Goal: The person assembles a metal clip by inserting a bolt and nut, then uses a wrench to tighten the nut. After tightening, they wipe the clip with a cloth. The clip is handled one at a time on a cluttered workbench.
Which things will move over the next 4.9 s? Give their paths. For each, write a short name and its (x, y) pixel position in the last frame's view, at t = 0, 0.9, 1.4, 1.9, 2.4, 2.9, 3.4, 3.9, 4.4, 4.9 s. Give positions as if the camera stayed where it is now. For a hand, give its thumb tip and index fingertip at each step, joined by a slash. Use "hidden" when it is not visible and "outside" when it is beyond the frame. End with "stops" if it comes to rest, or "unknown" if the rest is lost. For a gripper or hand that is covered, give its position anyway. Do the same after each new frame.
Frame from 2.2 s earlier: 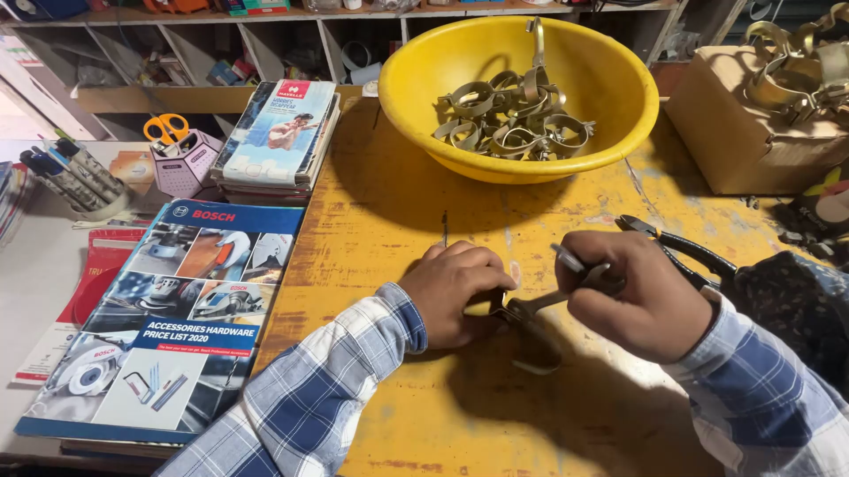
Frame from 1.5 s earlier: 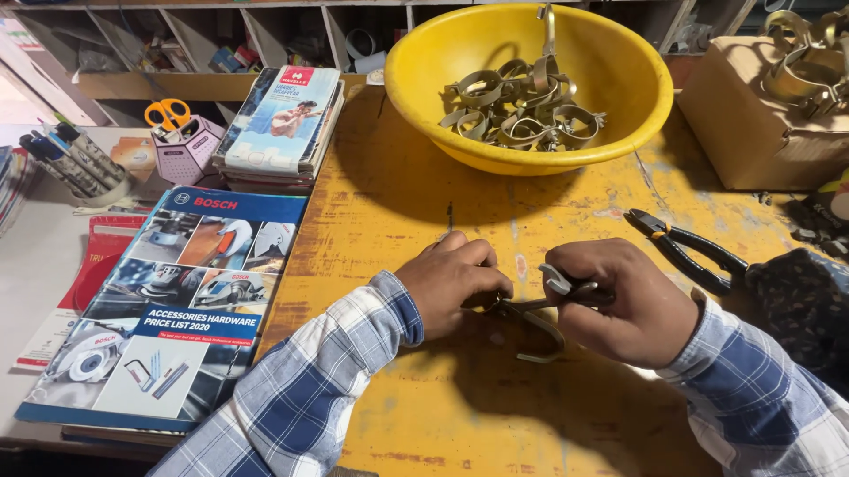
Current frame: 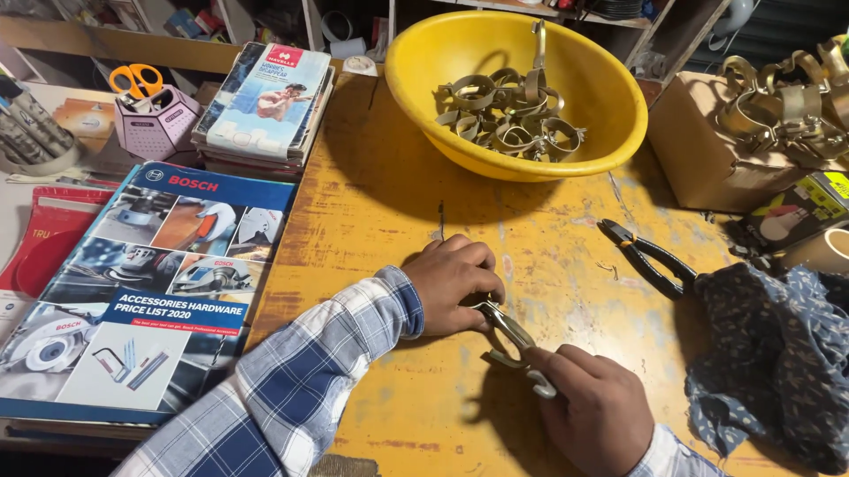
steel open-ended wrench: (523, 343) (527, 348) (520, 351) (514, 359) (516, 367) (522, 371) (522, 374) (508, 374) (515, 379) (511, 367)
steel open-ended wrench: (545, 384) (551, 378) (537, 400) (528, 412) (589, 358) (558, 337) (544, 331) (517, 302) (531, 332) (523, 313)
left hand: (485, 331)/(495, 303) (480, 327)/(498, 308) (476, 322)/(500, 312) (474, 326)/(497, 313) (477, 325)/(505, 306) (482, 323)/(489, 298) (483, 324)/(477, 304) (484, 322)/(503, 291) (486, 324)/(484, 309) (475, 316)/(480, 309)
right hand: (547, 391)/(524, 349) (560, 391)/(536, 340) (545, 408)/(529, 363) (525, 416)/(519, 361) (583, 385)/(580, 354) (561, 347)/(542, 323) (552, 345)/(525, 326) (533, 301)/(518, 300) (538, 381)/(533, 339) (544, 329)/(528, 319)

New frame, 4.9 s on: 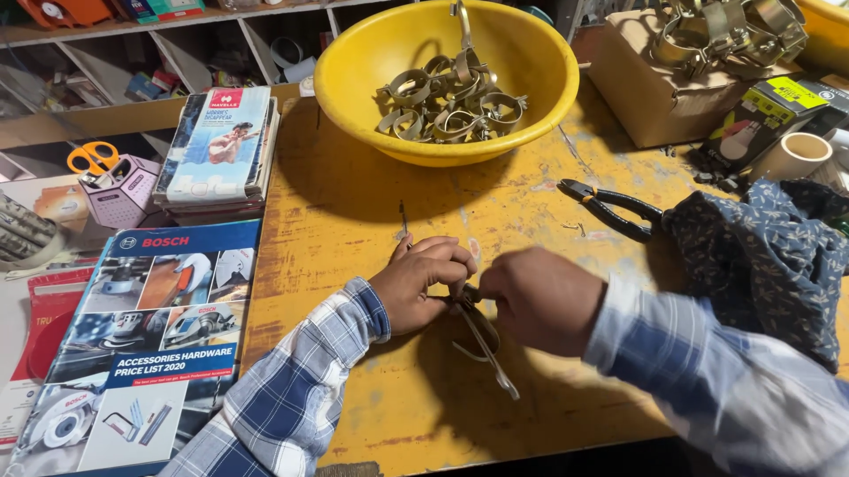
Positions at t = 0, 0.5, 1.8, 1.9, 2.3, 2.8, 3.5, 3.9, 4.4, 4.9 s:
brass hooked pipe clamp: (468, 310) (465, 309) (469, 313) (470, 310) (474, 314) (476, 309) (453, 286) (457, 280) (447, 294) (422, 257)
steel open-ended wrench: (486, 347) (464, 362) (465, 361) (463, 360) (460, 363) (447, 367) (367, 271) (396, 251) (393, 256) (366, 240)
steel open-ended wrench: (482, 294) (482, 276) (475, 288) (475, 282) (503, 311) (506, 255) (542, 264) (527, 271) (523, 304) (591, 254)
left hand: (444, 307)/(445, 299) (446, 309)/(446, 303) (448, 310)/(462, 298) (452, 309)/(461, 288) (450, 309)/(446, 302) (457, 311)/(447, 300) (444, 290)/(448, 273) (452, 279)/(471, 265) (448, 297)/(443, 281) (407, 252)/(446, 229)
right hand: (504, 306)/(487, 299) (498, 273)/(491, 274) (492, 281)/(485, 285) (487, 278)/(482, 269) (507, 330)/(502, 321) (508, 243)/(507, 236) (541, 268)/(558, 245) (536, 281)/(528, 254) (542, 303)/(541, 341) (557, 287)/(547, 285)

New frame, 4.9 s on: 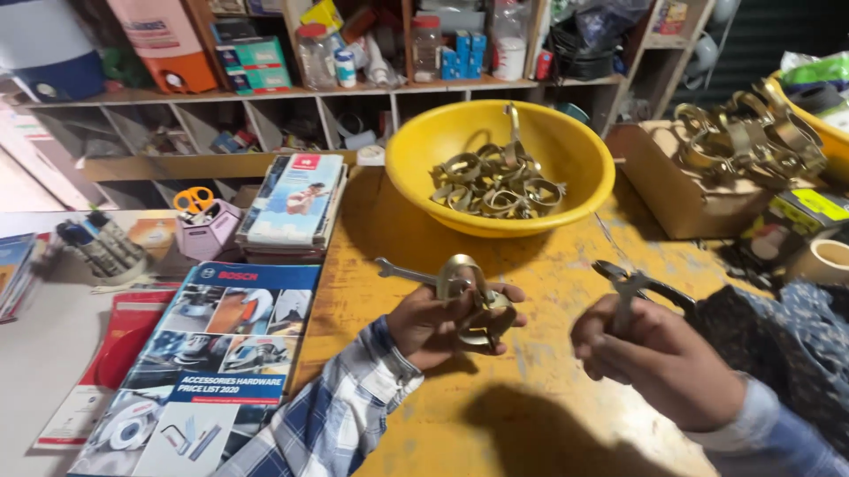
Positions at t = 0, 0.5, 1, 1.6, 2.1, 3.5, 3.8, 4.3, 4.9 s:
brass hooked pipe clamp: (471, 298) (468, 282) (489, 279) (520, 272) (524, 269) (498, 277) (497, 279) stops
steel open-ended wrench: (424, 278) (419, 265) (416, 262) (424, 298) (441, 303) (462, 283) stops
steel open-ended wrench: (622, 311) (520, 304) (545, 290) (571, 261) (577, 251) (555, 265) (558, 267) (557, 268) (552, 272)
left hand: (460, 291)/(493, 276) (467, 283)/(488, 269) (465, 273)/(461, 278) (457, 267)/(463, 243) (464, 323)/(483, 252) (476, 291)/(480, 271) (479, 293)/(474, 280) (482, 300)/(468, 213) (480, 294)/(462, 224)
right hand: (590, 339)/(581, 337) (501, 292)/(494, 276) (502, 284)/(496, 274) (532, 255)/(528, 260) (537, 248)/(534, 251) (513, 273)/(514, 267) (514, 278)/(514, 269) (509, 276)/(509, 269) (508, 279)/(507, 273)

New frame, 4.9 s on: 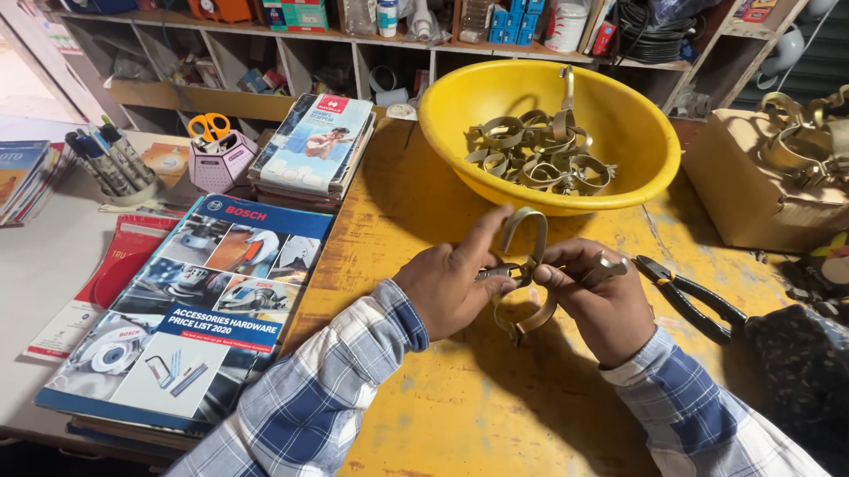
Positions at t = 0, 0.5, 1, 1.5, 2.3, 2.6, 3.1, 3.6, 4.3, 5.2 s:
brass hooked pipe clamp: (527, 276) (521, 276) (524, 277) (519, 281) (517, 284) (515, 289) (512, 293) (507, 294) (507, 297) (518, 310)
steel open-ended wrench: (488, 274) (477, 277) (498, 281) (458, 277) (469, 277) (461, 278) (456, 283) (499, 291) (498, 296) (501, 313)
steel open-ended wrench: (597, 274) (594, 274) (595, 271) (591, 273) (589, 273) (588, 275) (586, 277) (575, 283) (574, 279) (568, 288)
left hand: (510, 287)/(502, 204) (513, 293)/(507, 267) (510, 301)/(506, 271) (520, 302)/(505, 280) (520, 299)/(514, 269) (508, 310)/(504, 277) (505, 300)/(488, 291) (499, 316)/(481, 293) (500, 306)/(483, 293) (502, 315)/(495, 307)
right hand: (543, 275)/(543, 268) (540, 277)/(539, 267) (539, 273)/(539, 267) (536, 278)/(535, 268) (539, 277)/(532, 267) (535, 279)/(530, 269) (529, 282)/(525, 270) (521, 286)/(517, 274) (521, 289)/(514, 280) (589, 294)/(564, 284)

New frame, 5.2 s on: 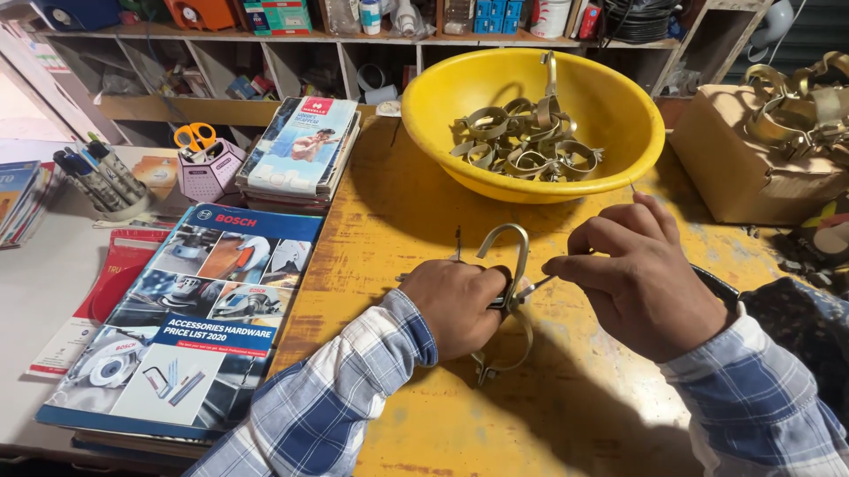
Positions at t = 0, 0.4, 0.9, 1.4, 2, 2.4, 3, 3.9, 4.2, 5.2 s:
brass hooked pipe clamp: (511, 299) (508, 298) (505, 292) (514, 315) (522, 339) (505, 358) (505, 295) (500, 293) (500, 299) (494, 302)
steel open-ended wrench: (494, 303) (490, 300) (483, 290) (490, 305) (499, 326) (500, 332) (440, 291) (437, 288) stops
steel open-ended wrench: (557, 274) (585, 269) (564, 278) (562, 288) (556, 314) (542, 270) (538, 284) (537, 270) (529, 285) (523, 285)
left hand: (495, 305)/(487, 297) (493, 306)/(490, 293) (498, 302)/(497, 296) (499, 322)/(502, 316) (513, 353)/(514, 348) (515, 346)/(513, 337) (495, 311)/(486, 296) (491, 304)/(485, 289) (486, 316)/(482, 288) (487, 317)/(477, 298)
right hand: (578, 279)/(554, 270) (581, 280)/(566, 270) (561, 284)/(546, 275) (563, 295)/(547, 279) (567, 315)/(552, 304) (539, 354)/(541, 344) (525, 293)/(546, 304) (514, 297)/(518, 294) (513, 301)/(525, 295) (505, 303)/(513, 297)

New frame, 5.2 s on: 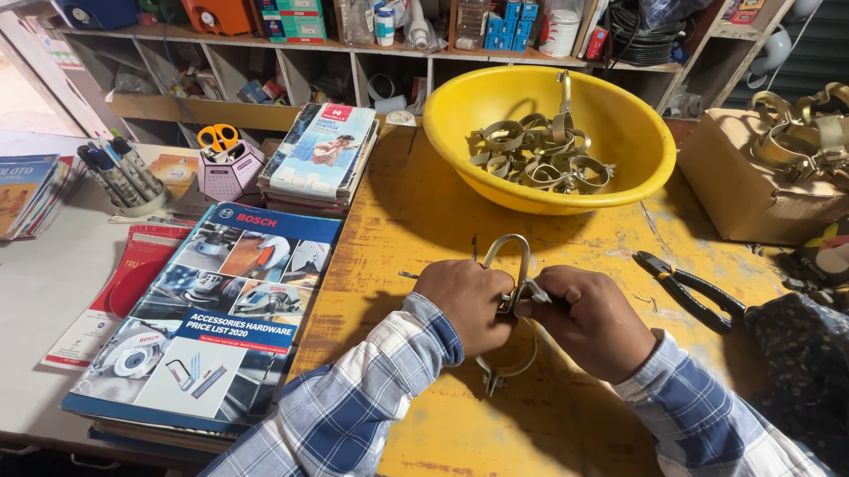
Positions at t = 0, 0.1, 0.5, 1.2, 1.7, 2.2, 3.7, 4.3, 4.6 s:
steel open-ended wrench: (541, 293) (546, 290) (547, 286) (545, 287) (555, 278) (569, 296) (548, 310) stops
right hand: (523, 309)/(531, 304) (526, 307)/(535, 306) (528, 308)/(526, 304) (530, 309)/(524, 304) (550, 294)/(537, 284) (556, 312)/(548, 295) (541, 316)/(532, 309) (544, 319)/(529, 318) (552, 323)/(532, 315)

